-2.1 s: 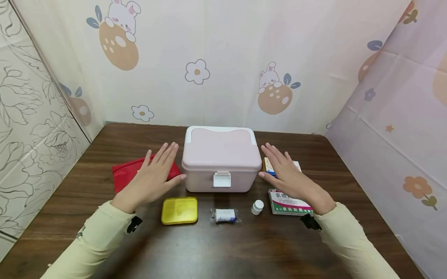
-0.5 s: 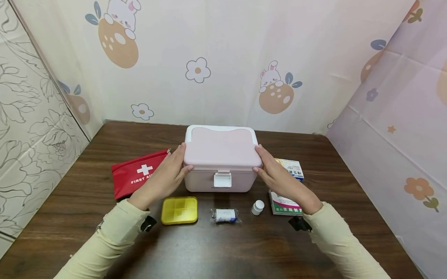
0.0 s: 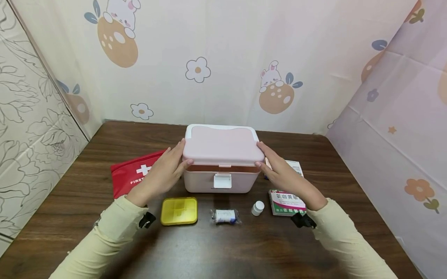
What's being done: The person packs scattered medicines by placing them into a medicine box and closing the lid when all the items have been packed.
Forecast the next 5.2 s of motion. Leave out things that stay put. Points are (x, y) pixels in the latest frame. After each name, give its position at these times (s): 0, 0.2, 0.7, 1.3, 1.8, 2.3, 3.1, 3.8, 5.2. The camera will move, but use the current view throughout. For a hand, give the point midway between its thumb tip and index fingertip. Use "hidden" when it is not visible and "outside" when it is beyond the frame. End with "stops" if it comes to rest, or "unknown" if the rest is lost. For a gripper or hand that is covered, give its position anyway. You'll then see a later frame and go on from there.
pink medicine box lid: (223, 144) (223, 143) (224, 138) (225, 132) (225, 122) (226, 116) (225, 112) (225, 108) (222, 105)
left hand: (195, 152) (195, 150) (194, 141) (196, 130) (198, 120) (198, 105) (196, 98) (193, 103) (194, 112)
right hand: (264, 152) (265, 150) (266, 143) (269, 135) (270, 123) (270, 110) (271, 103) (271, 103) (260, 110)

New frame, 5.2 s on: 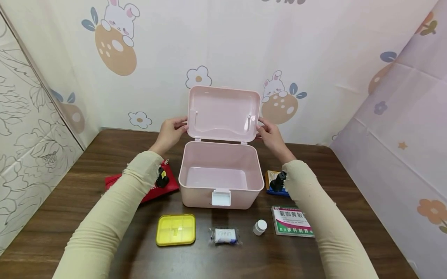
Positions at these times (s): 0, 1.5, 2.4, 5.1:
pink medicine box lid: (223, 115) (220, 131) stops
left hand: (194, 122) (195, 133) (147, 149) unknown
right hand: (263, 120) (257, 135) (266, 144) (266, 154)

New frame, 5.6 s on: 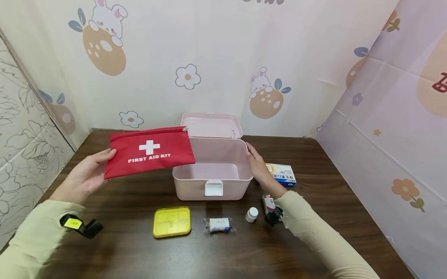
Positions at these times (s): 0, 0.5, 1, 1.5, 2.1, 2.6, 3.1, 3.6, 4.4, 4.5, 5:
red first aid pouch: hidden hidden (196, 150) (207, 153) (212, 156) (213, 159) (215, 161) (214, 164) (211, 168) stops

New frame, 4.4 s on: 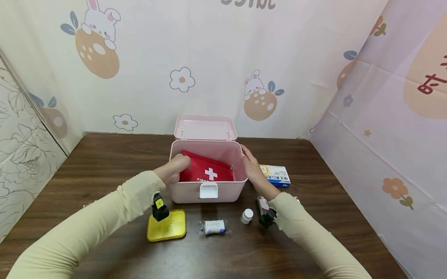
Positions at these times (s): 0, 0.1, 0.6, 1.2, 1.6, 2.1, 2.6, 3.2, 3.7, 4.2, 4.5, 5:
yellow pill case: (167, 226) (167, 226) (167, 226) (167, 226) (167, 226) (167, 226) (167, 226) (169, 224) (169, 224) (173, 228) (177, 220) (181, 185)
left hand: (196, 166) (196, 166) (198, 164) (198, 155) (183, 153) (153, 176) (173, 214) (178, 226) (178, 226) (181, 230) (187, 221) (190, 187)

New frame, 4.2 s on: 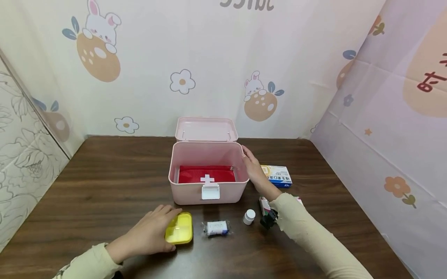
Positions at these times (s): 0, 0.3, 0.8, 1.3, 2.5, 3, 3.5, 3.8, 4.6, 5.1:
yellow pill case: (175, 229) (179, 221) (183, 186) (191, 164) (194, 163) (195, 165) (196, 167) stops
left hand: (184, 231) (189, 222) (192, 188) (201, 165) (205, 163) (204, 167) (203, 168) (202, 169) (204, 172) (203, 173)

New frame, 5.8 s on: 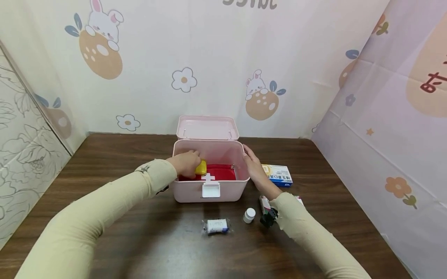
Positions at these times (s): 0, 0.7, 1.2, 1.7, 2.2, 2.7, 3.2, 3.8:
wrapped white bandage roll: (217, 226) (217, 226) (217, 226) (222, 227) (221, 231) (225, 205) (205, 167) (197, 161)
left hand: (203, 172) (218, 180) (231, 227) (227, 226) (227, 230) (230, 204) (212, 168) (205, 163)

